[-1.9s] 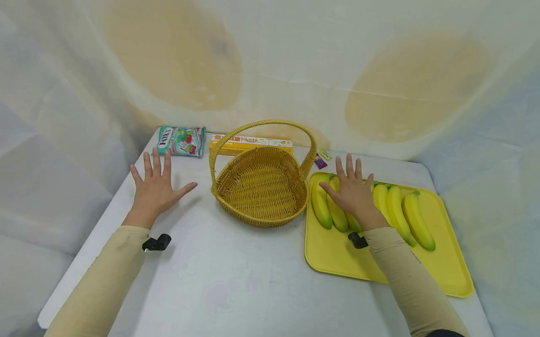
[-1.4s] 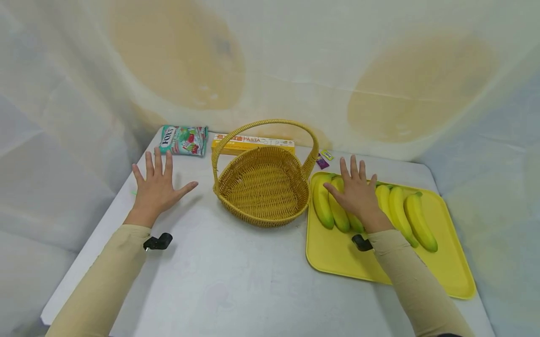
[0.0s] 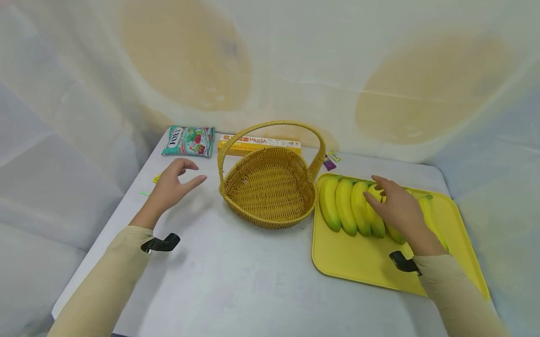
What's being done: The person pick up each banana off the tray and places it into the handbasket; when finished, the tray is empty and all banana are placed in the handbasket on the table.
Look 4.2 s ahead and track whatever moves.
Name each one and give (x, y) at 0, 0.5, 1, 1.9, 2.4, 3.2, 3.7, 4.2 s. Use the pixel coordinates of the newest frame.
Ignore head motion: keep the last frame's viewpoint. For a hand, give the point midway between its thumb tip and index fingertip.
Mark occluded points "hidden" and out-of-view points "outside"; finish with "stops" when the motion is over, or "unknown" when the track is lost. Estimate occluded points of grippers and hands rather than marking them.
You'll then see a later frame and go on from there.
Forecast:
yellow banana: (429, 219) (429, 219) (426, 224) (424, 219) (404, 214) (353, 216) (305, 197) (277, 185)
left hand: (203, 172) (223, 166) stops
right hand: (369, 186) (407, 193) (429, 210) (428, 207) (407, 204) (353, 211) (308, 193) (275, 177)

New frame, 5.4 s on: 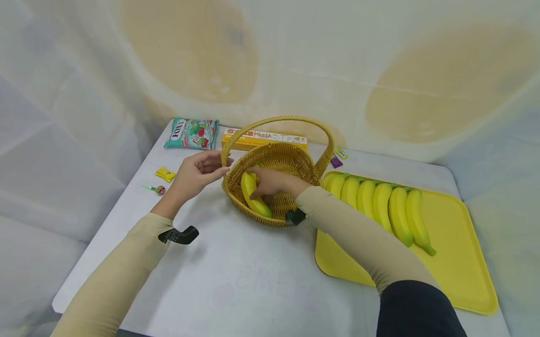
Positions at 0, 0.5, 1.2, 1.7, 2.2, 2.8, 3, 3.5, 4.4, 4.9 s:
yellow banana: (417, 221) (417, 221) (417, 221) (417, 221) (417, 221) (417, 221) (417, 221) (417, 221) (410, 214) (391, 212)
right hand: (249, 184) (248, 183) (268, 186) (307, 192) (354, 200) (406, 201) (413, 204) (414, 208) (408, 205) (389, 207)

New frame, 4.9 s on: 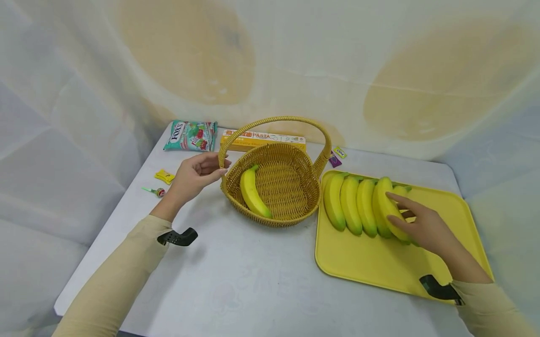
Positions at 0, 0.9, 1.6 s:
yellow banana: (388, 211) (337, 206) (293, 185)
right hand: (388, 206) (337, 204) (292, 177)

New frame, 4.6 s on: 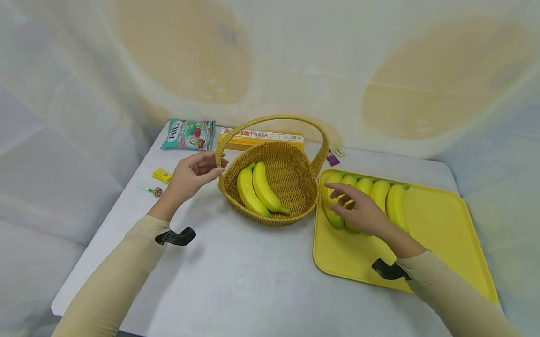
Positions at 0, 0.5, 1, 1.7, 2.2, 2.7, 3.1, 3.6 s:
yellow banana: (395, 208) (395, 208) (395, 213) (392, 213) (376, 214) (347, 216) (321, 205) (287, 187)
right hand: (328, 195) (377, 196) (394, 200) (392, 201) (374, 205) (347, 208) (320, 195) (286, 176)

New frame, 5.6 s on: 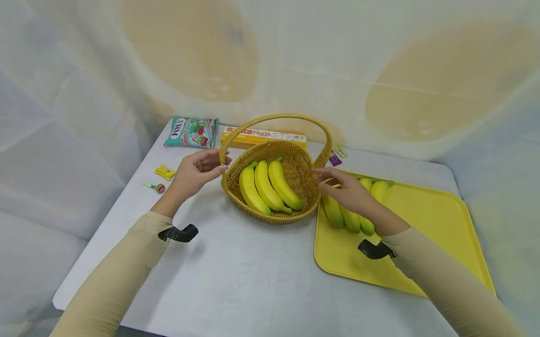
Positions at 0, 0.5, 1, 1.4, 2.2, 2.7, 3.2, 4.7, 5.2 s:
yellow banana: (380, 192) (380, 192) (379, 208) (380, 207) (364, 206) (337, 208) (305, 198) (246, 189) (245, 189)

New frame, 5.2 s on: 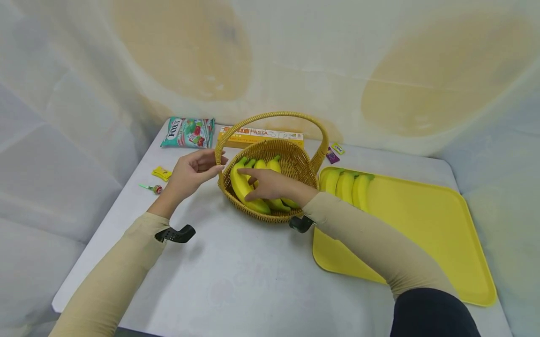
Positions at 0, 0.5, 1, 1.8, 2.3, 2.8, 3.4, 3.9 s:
yellow banana: (359, 193) (359, 193) (359, 193) (360, 202) (361, 202) (349, 206) (314, 198) hidden
right hand: (243, 184) (265, 186) (314, 184) (358, 195) (361, 195) (351, 204) (314, 194) unknown

